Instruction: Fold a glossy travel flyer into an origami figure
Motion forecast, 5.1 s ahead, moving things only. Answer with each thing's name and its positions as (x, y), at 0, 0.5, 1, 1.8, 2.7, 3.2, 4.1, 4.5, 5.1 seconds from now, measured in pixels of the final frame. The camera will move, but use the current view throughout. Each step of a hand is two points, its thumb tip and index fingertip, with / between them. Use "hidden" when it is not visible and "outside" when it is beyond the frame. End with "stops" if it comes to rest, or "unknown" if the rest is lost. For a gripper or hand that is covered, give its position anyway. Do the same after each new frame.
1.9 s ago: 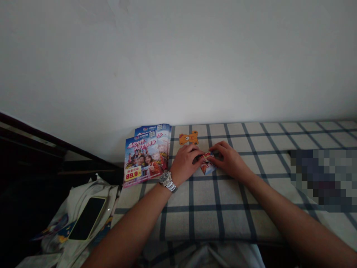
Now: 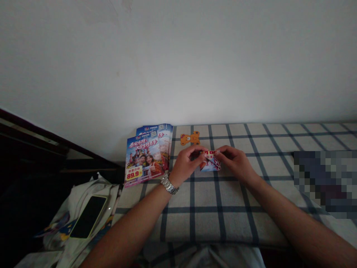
right hand: (215, 154)/(214, 155) (217, 152)/(216, 153) (217, 152)/(216, 154) (215, 154)/(213, 155) (214, 154)/(213, 155) (213, 155)/(212, 156) (214, 154)/(211, 155) (214, 155)/(211, 156) (212, 159)/(209, 160)

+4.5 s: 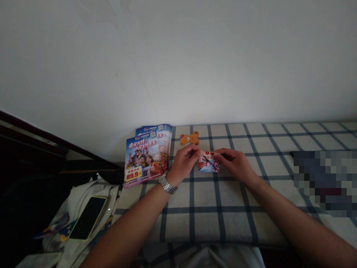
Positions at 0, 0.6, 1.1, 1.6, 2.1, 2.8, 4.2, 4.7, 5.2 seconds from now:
left hand: (204, 151)/(203, 156) (207, 157)/(206, 158) (209, 159)/(205, 161) (207, 155)/(204, 157) (210, 159)/(209, 159) (206, 152)/(204, 155) stops
right hand: (214, 155)/(211, 156) (211, 159)/(208, 160) (212, 159)/(212, 160) (212, 157)/(211, 157) (212, 159)/(212, 162) (218, 151)/(216, 153) (218, 151)/(213, 147) (215, 154)/(214, 156) (218, 151)/(216, 159)

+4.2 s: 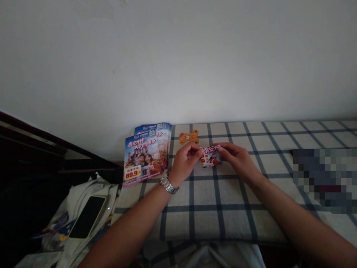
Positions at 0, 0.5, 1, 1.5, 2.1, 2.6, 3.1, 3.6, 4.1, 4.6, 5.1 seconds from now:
small folded glossy flyer: (211, 156) (212, 158) (212, 159) (212, 157) (213, 158) (213, 155) (214, 156) (215, 155) (214, 152) (214, 152) (213, 148)
right hand: (217, 149)/(212, 146) (214, 152)/(213, 154) (218, 149)/(216, 157) (213, 156)/(211, 154) (212, 156)/(210, 156) (213, 155)/(210, 153) (211, 157)/(211, 158) (213, 157)/(213, 157) (211, 159)/(210, 162) (211, 158)/(210, 162) (214, 153)/(212, 156)

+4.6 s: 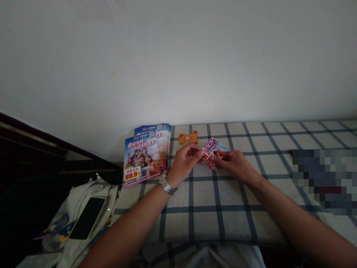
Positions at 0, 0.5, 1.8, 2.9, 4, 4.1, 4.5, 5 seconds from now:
small folded glossy flyer: (214, 153) (212, 149) (203, 154) (210, 151) stops
left hand: (205, 153)/(201, 153) (207, 155)/(201, 157) (207, 156)/(204, 153) (205, 154)/(204, 153) (201, 152)/(200, 151) (200, 152)/(201, 147) (200, 151)/(202, 150) (198, 155)/(204, 154)
right hand: (210, 159)/(210, 162) (214, 154)/(212, 157) (213, 159)/(211, 161) (215, 156)/(213, 155) (216, 152)/(214, 150) (216, 153)/(215, 150) (218, 153)/(216, 152) (217, 157)/(213, 155)

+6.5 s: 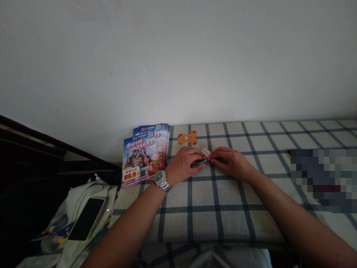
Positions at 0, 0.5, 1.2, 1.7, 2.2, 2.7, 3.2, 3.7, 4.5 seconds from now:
left hand: (205, 166)/(205, 162) (201, 158)/(203, 155) (201, 157)/(205, 154) (202, 159)/(205, 155) (202, 160)/(206, 156) (202, 159)/(203, 154) (203, 160)/(203, 155) (203, 155)/(205, 153) (204, 153)/(204, 151)
right hand: (212, 161)/(209, 162) (212, 156)/(211, 157) (210, 154)/(210, 155) (209, 155)/(208, 153) (208, 158)/(206, 150) (209, 159)/(208, 151) (210, 159)/(207, 152) (210, 159)/(212, 151) (212, 155)/(212, 155)

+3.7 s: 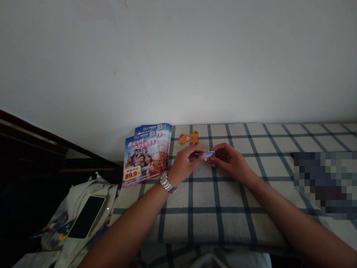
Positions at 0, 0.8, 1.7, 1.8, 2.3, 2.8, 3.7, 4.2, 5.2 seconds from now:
left hand: (205, 156)/(207, 153) (206, 154)/(206, 151) (206, 154)/(206, 152) (206, 154)/(206, 151) (206, 153)/(206, 150) (203, 150)/(202, 152) (200, 147)/(202, 152) (202, 150)/(200, 152) (200, 154)/(200, 158)
right hand: (211, 160)/(213, 152) (213, 155)/(214, 156) stops

